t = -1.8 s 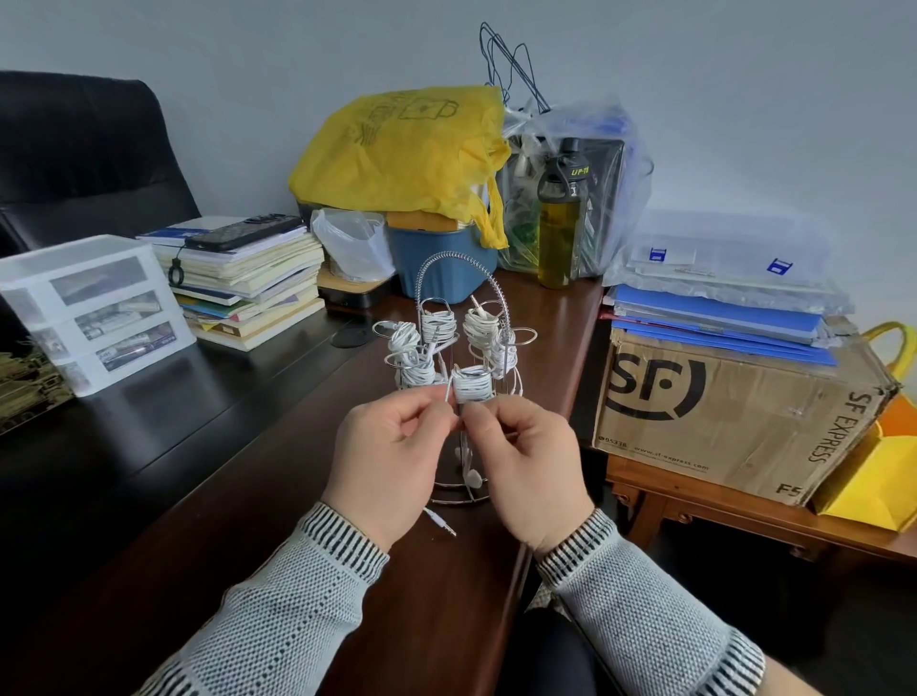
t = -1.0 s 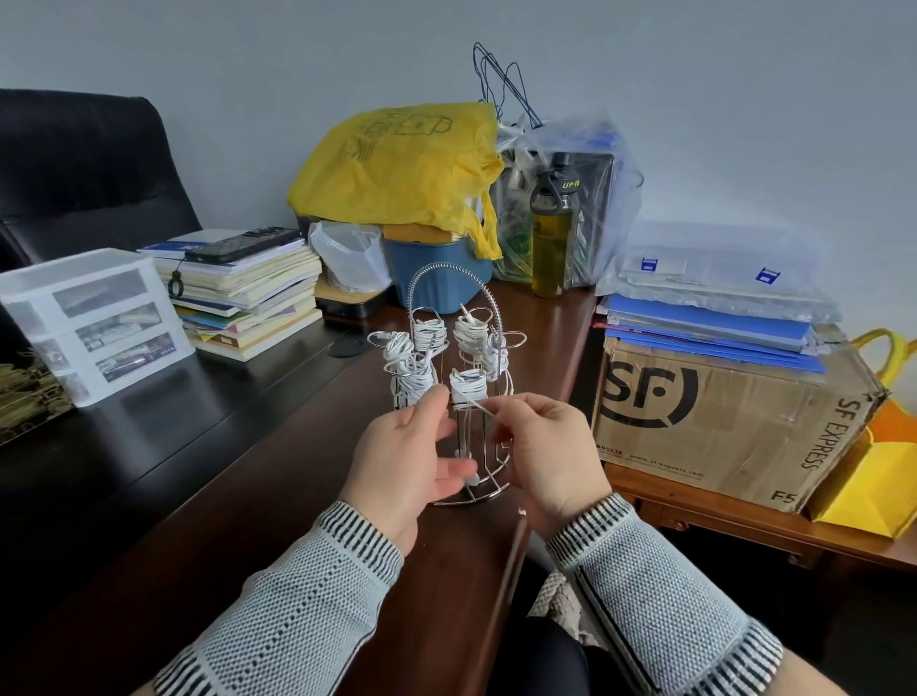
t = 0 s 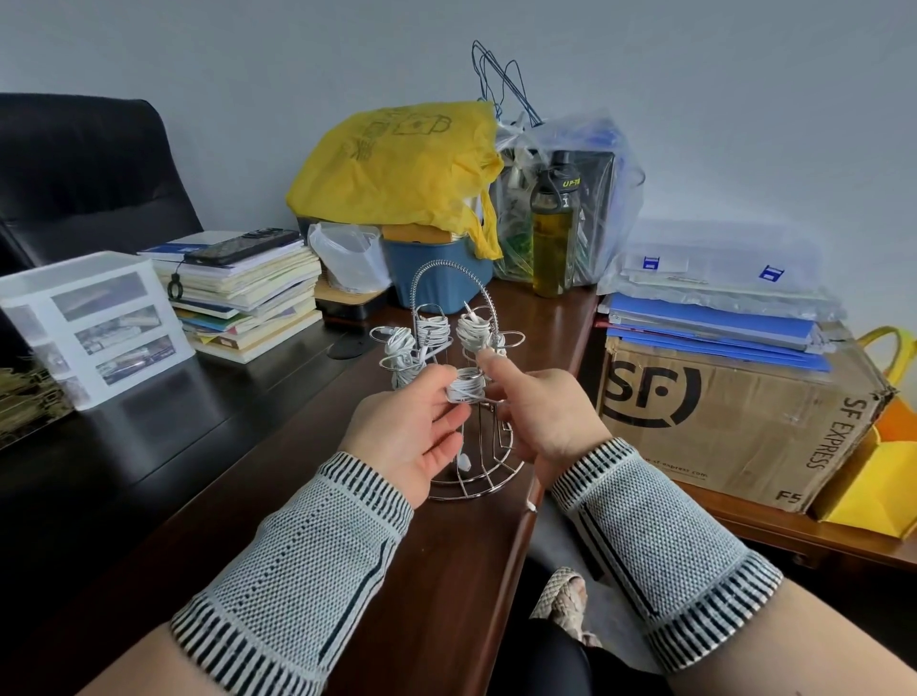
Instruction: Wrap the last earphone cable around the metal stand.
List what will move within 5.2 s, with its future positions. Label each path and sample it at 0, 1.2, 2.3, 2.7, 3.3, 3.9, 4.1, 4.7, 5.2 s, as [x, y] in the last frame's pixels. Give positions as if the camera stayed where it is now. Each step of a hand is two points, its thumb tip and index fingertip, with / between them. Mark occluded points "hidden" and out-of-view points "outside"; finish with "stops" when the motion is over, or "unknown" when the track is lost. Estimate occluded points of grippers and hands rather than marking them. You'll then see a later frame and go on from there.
white wired earphones: [467, 387] [461, 378] [457, 372] [455, 370] [466, 378] stops
left hand: [461, 369]/[467, 383] [460, 394]/[458, 377] [453, 393]/[453, 385] [458, 382]/[458, 377] [459, 373]/[454, 379] [455, 383]/[455, 385] [437, 400]/[438, 388] [451, 404]/[478, 400] [460, 393]/[468, 394]
right hand: [476, 349]/[479, 400] [493, 400]/[491, 409] [422, 345]/[431, 351] [454, 393]/[451, 398] [530, 363]/[527, 372] [431, 335]/[444, 337] [415, 355]/[425, 359] [470, 400]/[467, 399] [459, 417]/[459, 423]

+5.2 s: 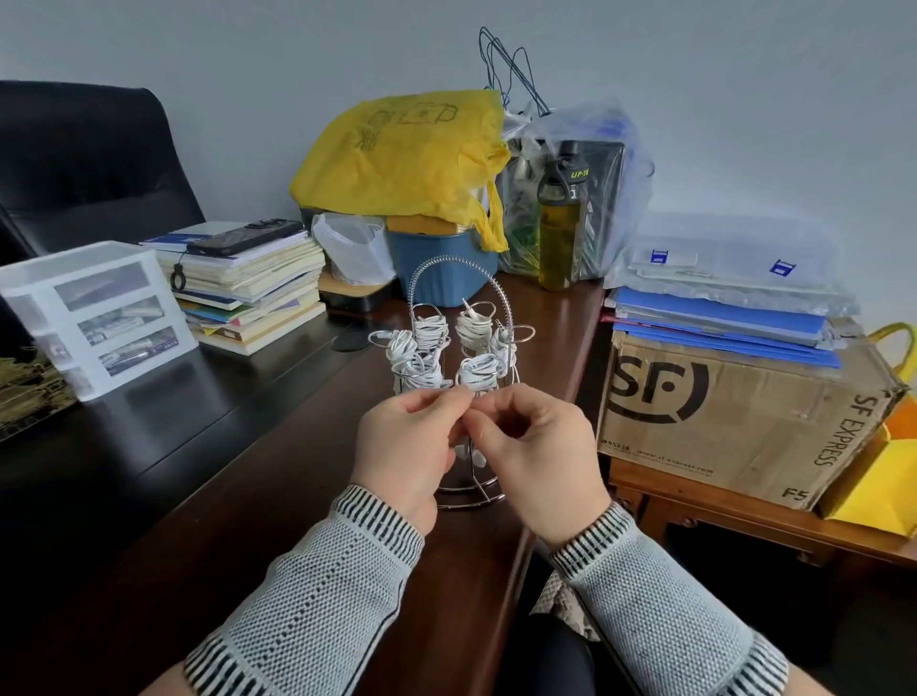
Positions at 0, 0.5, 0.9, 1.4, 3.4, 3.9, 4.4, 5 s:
white wired earphones: [477, 375] [477, 389] [476, 382] [453, 387] [440, 377] stops
left hand: [468, 387]/[476, 388] [454, 364]/[452, 373] [444, 393]/[456, 381] [441, 382]/[451, 373] [440, 375]/[444, 374] stops
right hand: [466, 410]/[466, 417] [440, 350]/[424, 353] [446, 349]/[446, 347] [414, 343]/[412, 345] unknown

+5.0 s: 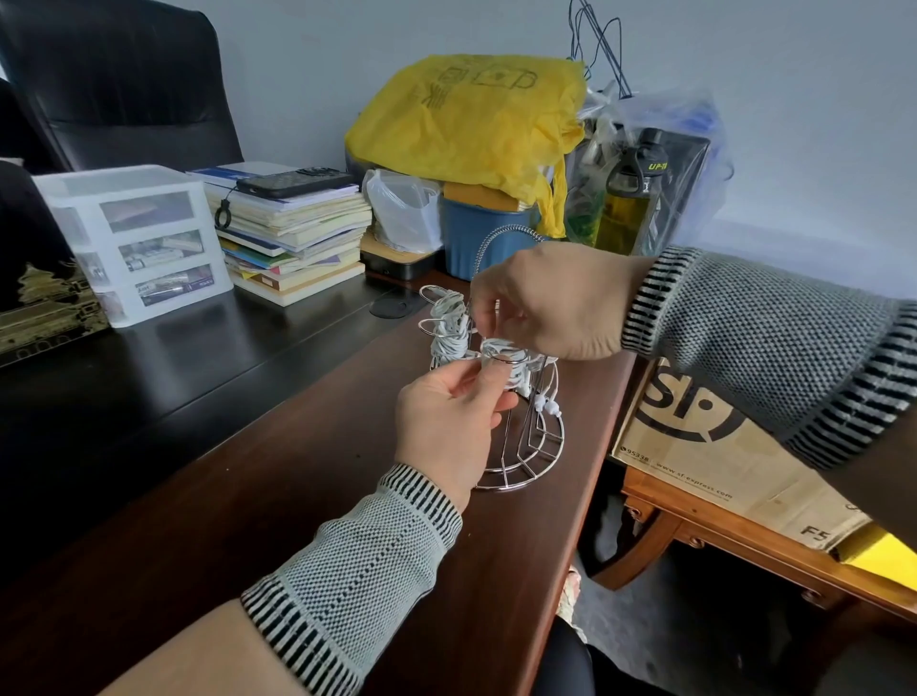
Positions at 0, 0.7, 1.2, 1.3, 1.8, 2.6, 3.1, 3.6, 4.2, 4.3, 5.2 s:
white wired earphones: [509, 362] [517, 364] [519, 363] [520, 362] [521, 361] [519, 362] [521, 366] [521, 362] [524, 337] stops
left hand: [506, 358]/[509, 357] [502, 351]/[486, 358] [505, 360]/[501, 355] [505, 359]/[502, 350] [502, 356]/[504, 351] [492, 366]/[491, 367] [491, 371]/[498, 369] [494, 367]/[496, 364] [500, 345]/[503, 345] [502, 346]/[503, 345] [496, 325]/[505, 337]
right hand: [498, 324]/[480, 334] [510, 318]/[490, 331] [510, 312]/[487, 332] [510, 312]/[487, 331] [506, 305]/[475, 322] [560, 354]/[568, 357] [484, 404]/[483, 423] [497, 393]/[502, 420] [511, 377]/[508, 380] [518, 369]/[507, 376] [523, 362]/[514, 373]

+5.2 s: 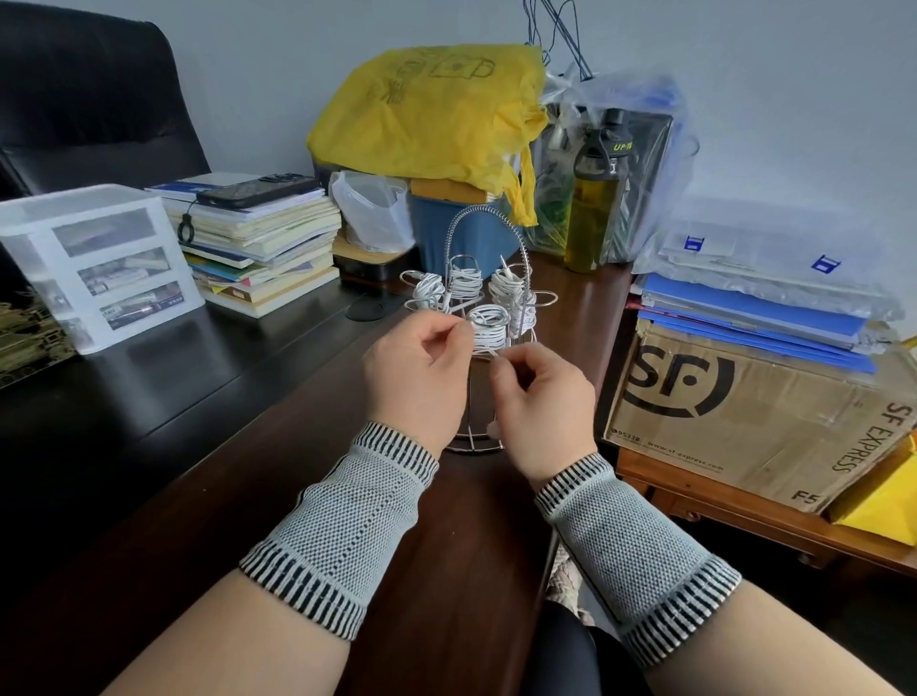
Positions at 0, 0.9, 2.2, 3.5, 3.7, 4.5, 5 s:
white wired earphones: [489, 327] [488, 330] [499, 332] [508, 287] stops
metal wire stand with arched handle: [480, 340] [480, 340] [480, 340] [495, 317] [506, 304] [523, 284] [524, 283]
left hand: [464, 320]/[473, 332] [459, 332]/[465, 332] [482, 307]/[476, 336] [478, 401]/[461, 359] [504, 375]/[486, 352] [500, 338]/[487, 324] [502, 342]/[477, 342]
right hand: [495, 355]/[487, 367] [500, 330]/[499, 333] [503, 300]/[505, 355] [527, 382]/[540, 371] [549, 360]/[563, 355] [542, 346]/[544, 345] [544, 340]/[549, 356]

